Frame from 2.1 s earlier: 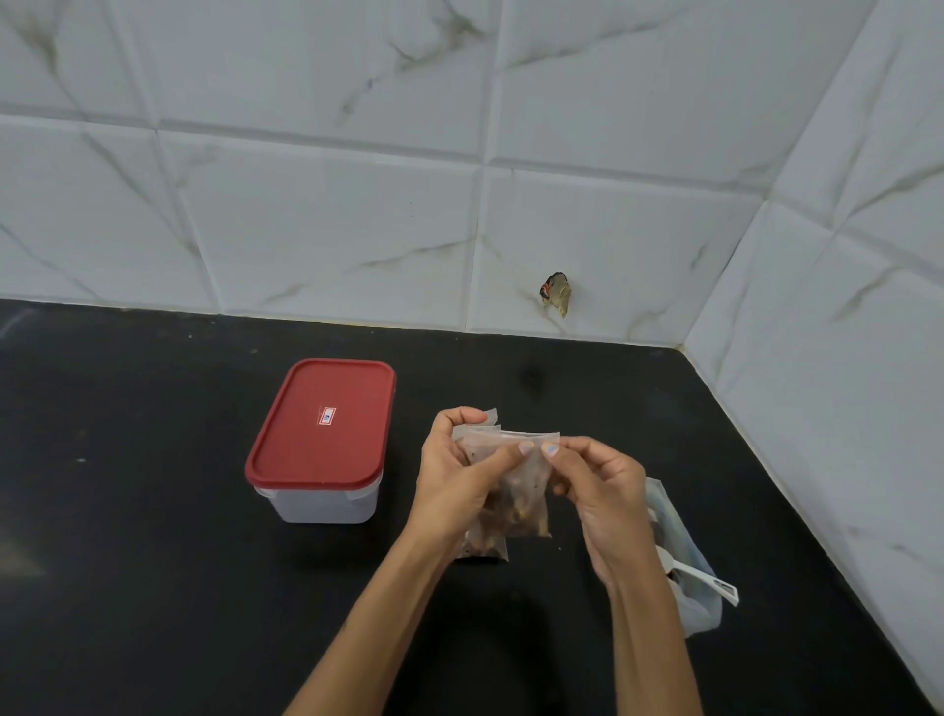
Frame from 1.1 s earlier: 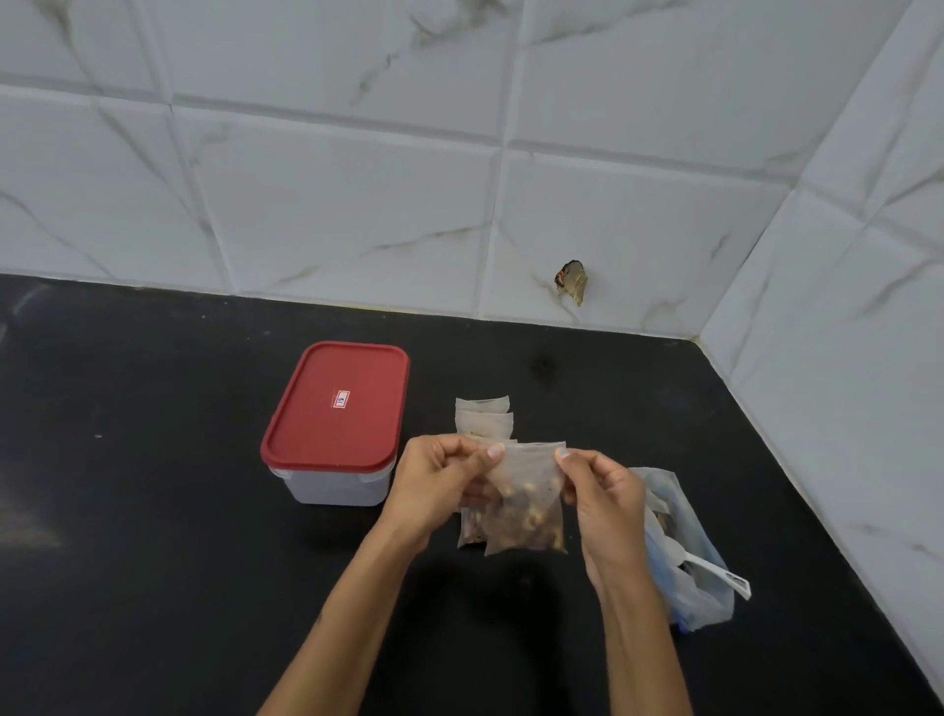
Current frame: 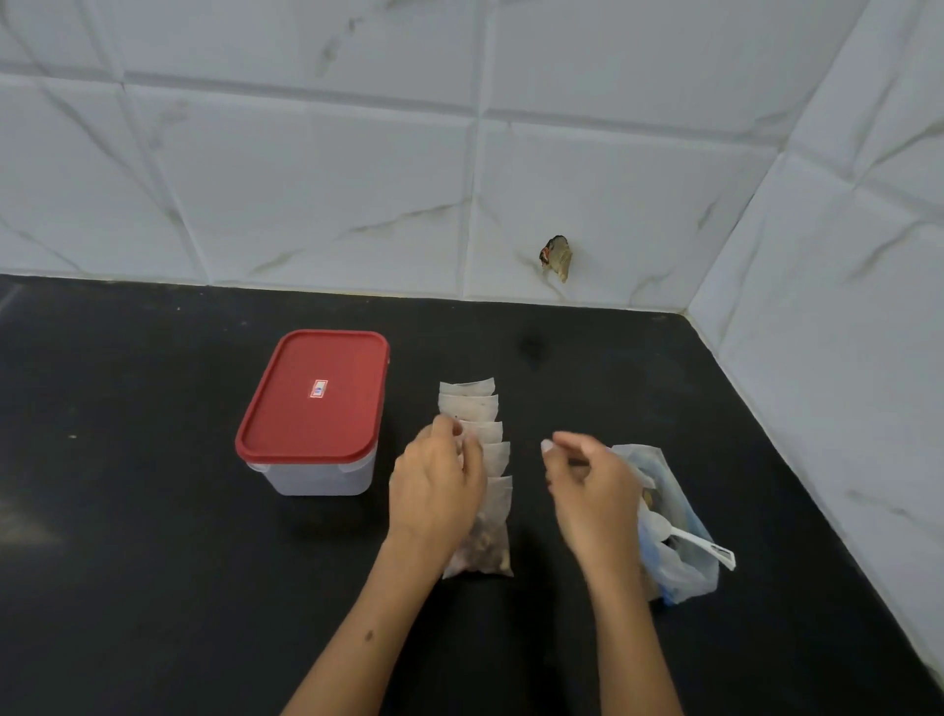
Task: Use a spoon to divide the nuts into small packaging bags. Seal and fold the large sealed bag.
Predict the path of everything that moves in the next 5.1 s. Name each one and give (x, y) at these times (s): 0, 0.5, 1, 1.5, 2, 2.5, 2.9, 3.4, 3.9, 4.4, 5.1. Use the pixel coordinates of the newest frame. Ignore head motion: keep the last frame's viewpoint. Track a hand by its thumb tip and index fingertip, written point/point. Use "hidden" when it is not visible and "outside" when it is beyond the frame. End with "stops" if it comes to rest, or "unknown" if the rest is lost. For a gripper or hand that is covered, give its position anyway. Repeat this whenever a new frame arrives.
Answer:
white plastic measuring spoon: (692, 539) (688, 537) (693, 543) (762, 527) (846, 598) (828, 605) (839, 609) (859, 615) stops
large zip bag with blue seal: (665, 524) (665, 524) (665, 524) (665, 524) (665, 524) (665, 524) (665, 524) (649, 526) (637, 516) (636, 524) (639, 536)
left hand: (473, 425)/(466, 432) (730, 445)/(717, 456) (672, 447)/(688, 468) (723, 471)/(716, 504) (812, 555)/(828, 589) (798, 565)/(813, 596) (692, 480)/(659, 447) (646, 531)/(627, 527) (642, 530)/(626, 526) (628, 514)/(604, 511) (609, 454)/(597, 482)
right hand: (551, 439)/(554, 425) (695, 523)/(691, 501) (686, 541)/(690, 530) (726, 528)/(741, 521) (797, 590)/(803, 577) (782, 595)/(782, 580) (765, 540)/(759, 521) (693, 537)/(689, 533) (675, 552)/(663, 527) (673, 530)/(665, 523) (696, 468)/(663, 519)

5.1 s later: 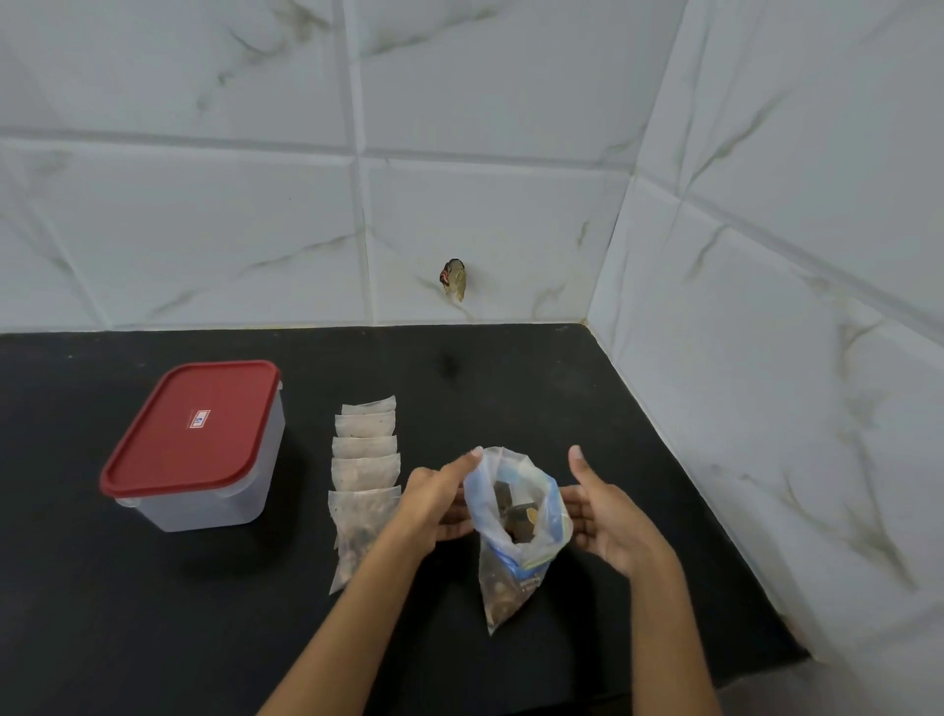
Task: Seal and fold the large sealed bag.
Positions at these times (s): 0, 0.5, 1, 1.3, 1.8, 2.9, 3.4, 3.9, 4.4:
large zip bag with blue seal: (516, 527) (525, 512) (518, 505) (520, 505) (517, 503) (544, 501) (556, 500) (530, 483) (532, 475)
left hand: (482, 451)/(479, 481) (494, 463)/(479, 458) (484, 445)/(477, 449) (508, 449)/(497, 444) (491, 438)/(503, 472) (514, 453)/(513, 456) (516, 462)/(470, 469) (538, 490)/(532, 487) (533, 506)/(517, 487)
right hand: (560, 456)/(539, 508) (534, 464)/(548, 450) (526, 436)/(530, 428) (509, 441)/(516, 431) (533, 425)/(525, 418) (538, 433)/(541, 441) (553, 464)/(585, 474) (590, 492)/(584, 497) (560, 496)/(586, 480)

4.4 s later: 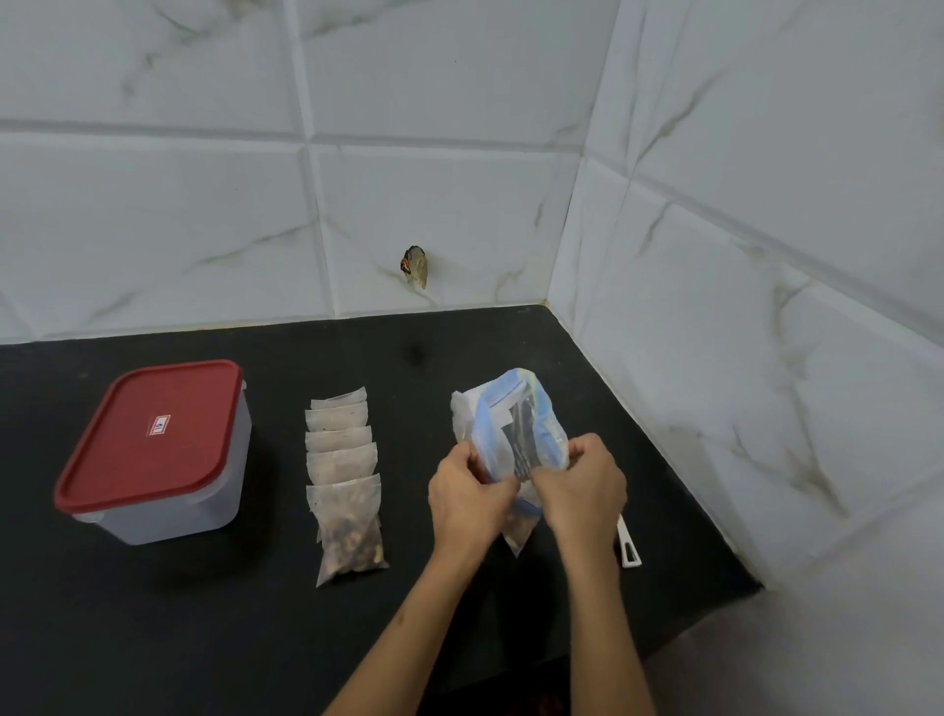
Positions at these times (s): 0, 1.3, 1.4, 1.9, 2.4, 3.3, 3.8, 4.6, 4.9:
large zip bag with blue seal: (510, 447) (515, 477) (516, 476) (506, 470) (509, 470) (508, 468) (492, 453) (479, 436) (477, 428)
left hand: (511, 479)/(494, 463) (484, 411)/(485, 430) (487, 416)/(482, 430) (488, 417)/(473, 420) (478, 408)/(489, 428) (483, 420)/(490, 424) (454, 380)/(463, 418) (466, 406)/(460, 447) (492, 460)/(486, 465)
right hand: (536, 468)/(559, 450) (528, 399)/(515, 417) (528, 400)/(521, 412) (502, 391)/(504, 392) (522, 384)/(531, 355) (506, 402)/(515, 366) (500, 393)/(498, 399) (522, 402)/(527, 416) (504, 454)/(508, 452)

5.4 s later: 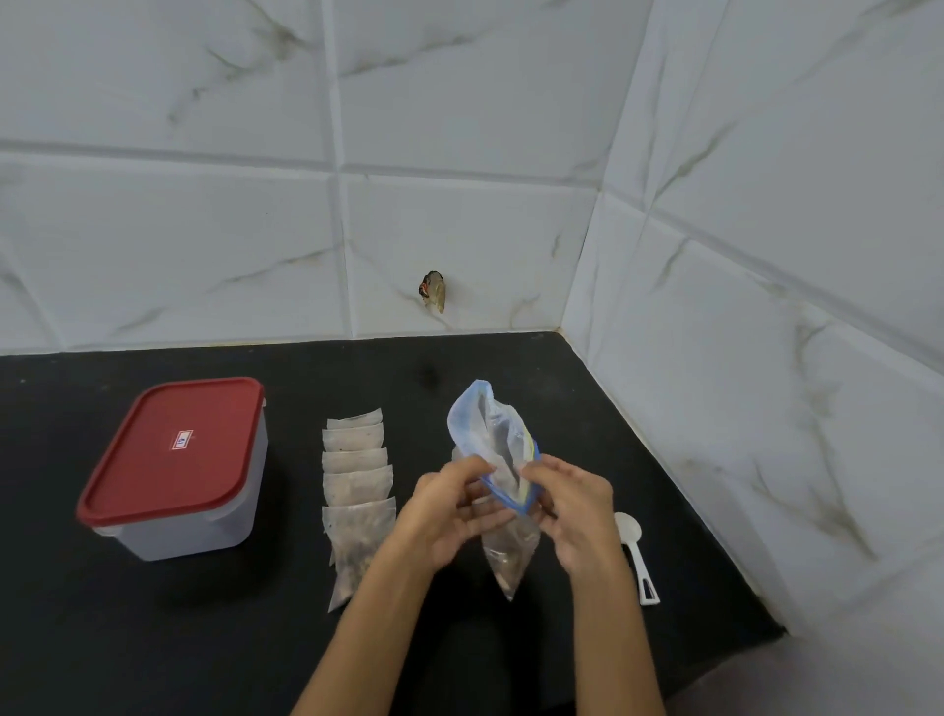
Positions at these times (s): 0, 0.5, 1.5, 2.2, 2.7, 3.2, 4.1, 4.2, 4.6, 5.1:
large zip bag with blue seal: (497, 475) (504, 482) (522, 479) (513, 473) (508, 478) (504, 476) (514, 468) stops
left hand: (496, 477)/(502, 473) (520, 487)/(509, 485) (511, 468)/(504, 473) (481, 465)/(465, 450) (493, 419)/(486, 439) (475, 437)/(438, 399) (489, 399)/(475, 400) (490, 404)/(465, 391) (469, 402)/(452, 353) (511, 394)/(490, 389)
right hand: (515, 472)/(523, 463) (542, 481)/(546, 480) (527, 513)/(531, 480) (555, 475)/(554, 454) (527, 430)/(525, 436) (529, 434)/(527, 425) (529, 385)/(554, 385) (538, 396)/(569, 376) (543, 391)/(584, 352) (513, 379)/(521, 403)

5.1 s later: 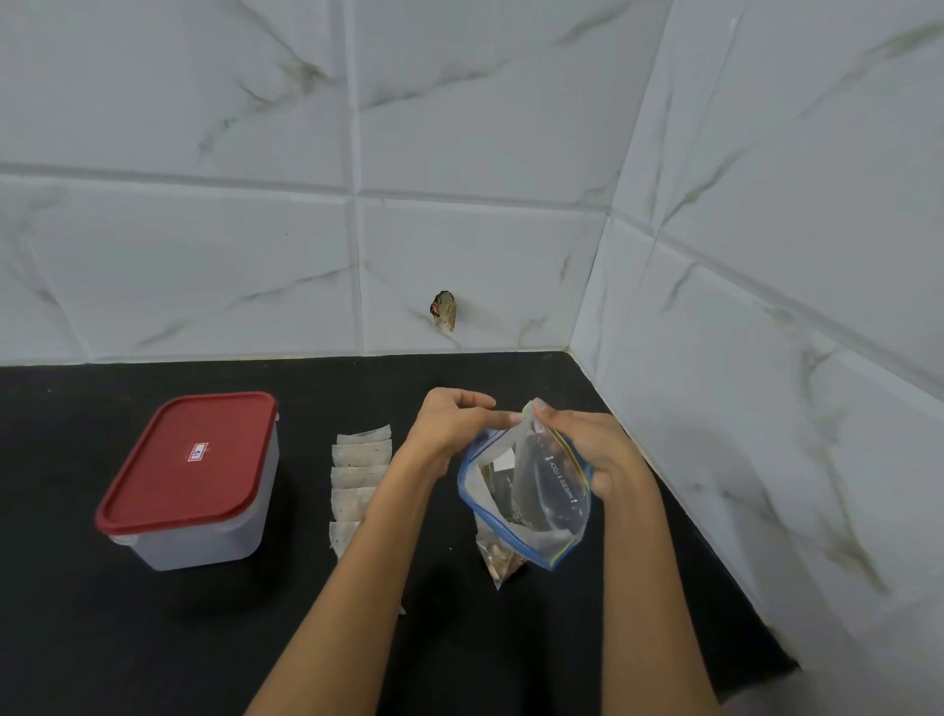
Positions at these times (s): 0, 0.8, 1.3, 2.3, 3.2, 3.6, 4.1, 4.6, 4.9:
large zip bag with blue seal: (527, 492) (519, 468) (508, 479) (519, 511) (535, 516) (548, 489) (559, 510) (536, 516) (535, 518)
left hand: (518, 415)/(497, 409) (473, 362)/(469, 370) (438, 375)/(433, 394) (590, 454)/(590, 449) (614, 461)/(605, 433) (470, 511)/(460, 450) (468, 484)/(476, 475) (475, 488)/(483, 486) (477, 488)/(485, 485)
right hand: (520, 400)/(528, 423) (527, 460)/(595, 422) (611, 462)/(600, 454) (640, 446)/(616, 446) (582, 483)/(588, 461) (626, 483)/(615, 470) (643, 473)/(678, 439) (491, 414)/(495, 416) (495, 426)/(492, 421)

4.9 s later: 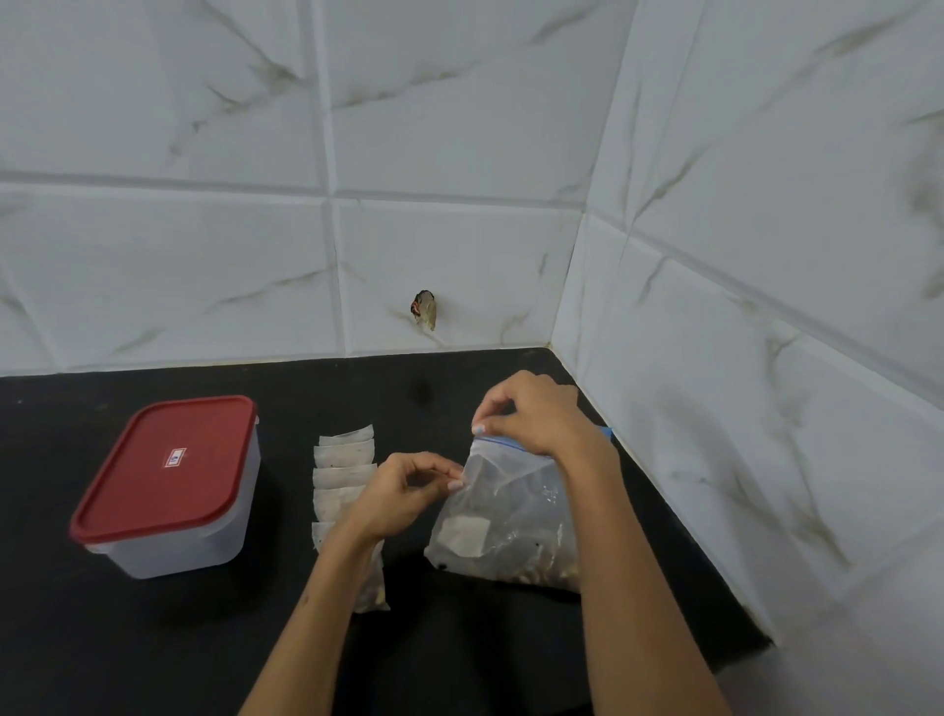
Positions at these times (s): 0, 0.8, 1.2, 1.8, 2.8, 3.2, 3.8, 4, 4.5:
large zip bag with blue seal: (515, 509) (509, 509) (508, 510) (505, 513) (508, 504) (525, 501) (514, 462) (517, 417) (509, 523)
left hand: (458, 482)/(466, 479) (470, 436)/(474, 423) (471, 435)/(472, 424) (466, 440)/(467, 435) (460, 424)/(462, 426) (460, 418)/(466, 426) (444, 377)/(449, 386) (447, 340)/(442, 360) (431, 484)/(426, 494)
right hand: (473, 420)/(470, 415) (485, 437)/(492, 426) (487, 442)/(481, 432) (470, 446)/(467, 439) (516, 450)/(510, 448) (563, 459)/(559, 458) (620, 424)/(617, 418) (628, 393)/(620, 384) (604, 516)/(592, 516)

